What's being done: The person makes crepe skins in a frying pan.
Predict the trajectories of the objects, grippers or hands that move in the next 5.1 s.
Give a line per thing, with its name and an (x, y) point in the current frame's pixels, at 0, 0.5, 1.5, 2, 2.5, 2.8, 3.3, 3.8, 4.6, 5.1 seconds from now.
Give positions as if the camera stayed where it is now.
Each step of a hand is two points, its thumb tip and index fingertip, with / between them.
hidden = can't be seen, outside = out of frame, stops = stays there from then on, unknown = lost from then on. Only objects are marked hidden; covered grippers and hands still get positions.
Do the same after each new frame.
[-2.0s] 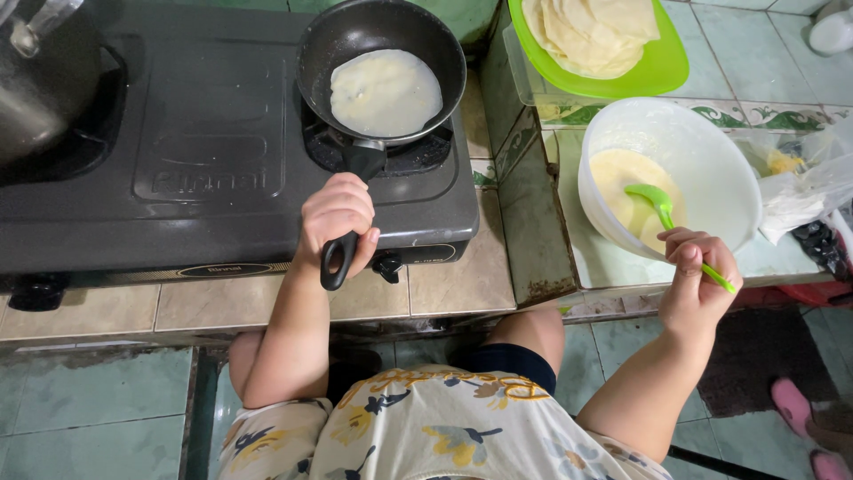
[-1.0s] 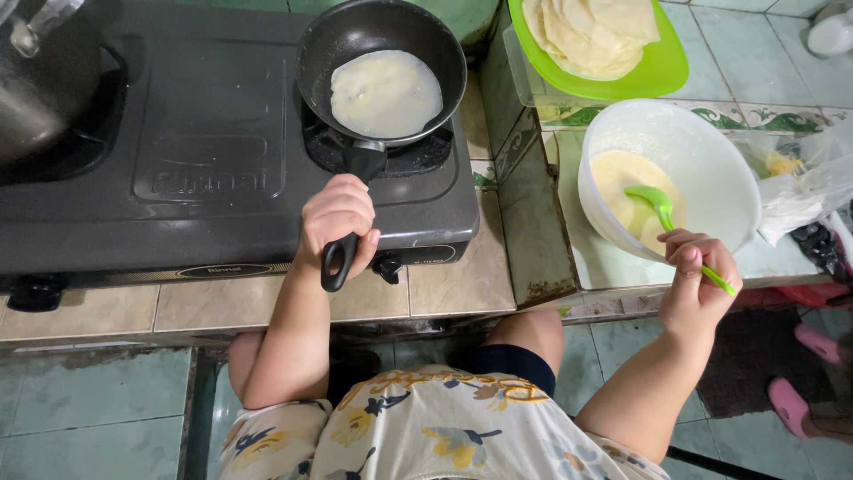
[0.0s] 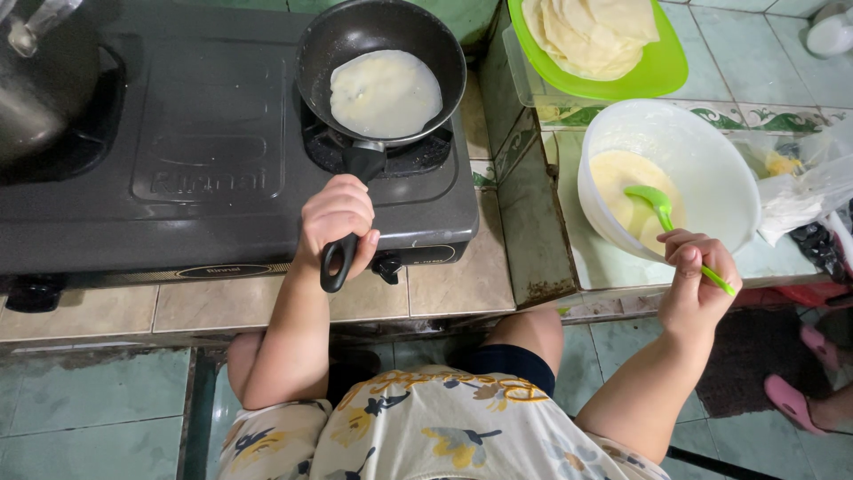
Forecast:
black frying pan: (381, 76) (380, 76) (380, 77) (380, 76) (381, 76) (382, 75) (383, 76) (387, 73) (407, 74) (415, 72)
left hand: (379, 228)/(360, 237) (377, 228)/(360, 238) (378, 229)/(359, 238) (378, 228)/(360, 238) (378, 228)/(360, 237) (377, 228)/(360, 237) (375, 226)/(360, 236) (375, 220)/(358, 230) (375, 213)/(358, 224) (374, 206)/(358, 218)
right hand: (689, 246)/(674, 262) (687, 245)/(673, 261) (687, 247)/(673, 262) (688, 246)/(674, 262) (689, 247)/(673, 261) (689, 246)/(673, 261) (686, 244)/(672, 260) (682, 245)/(670, 262) (676, 259)/(667, 271) (675, 252)/(672, 253)

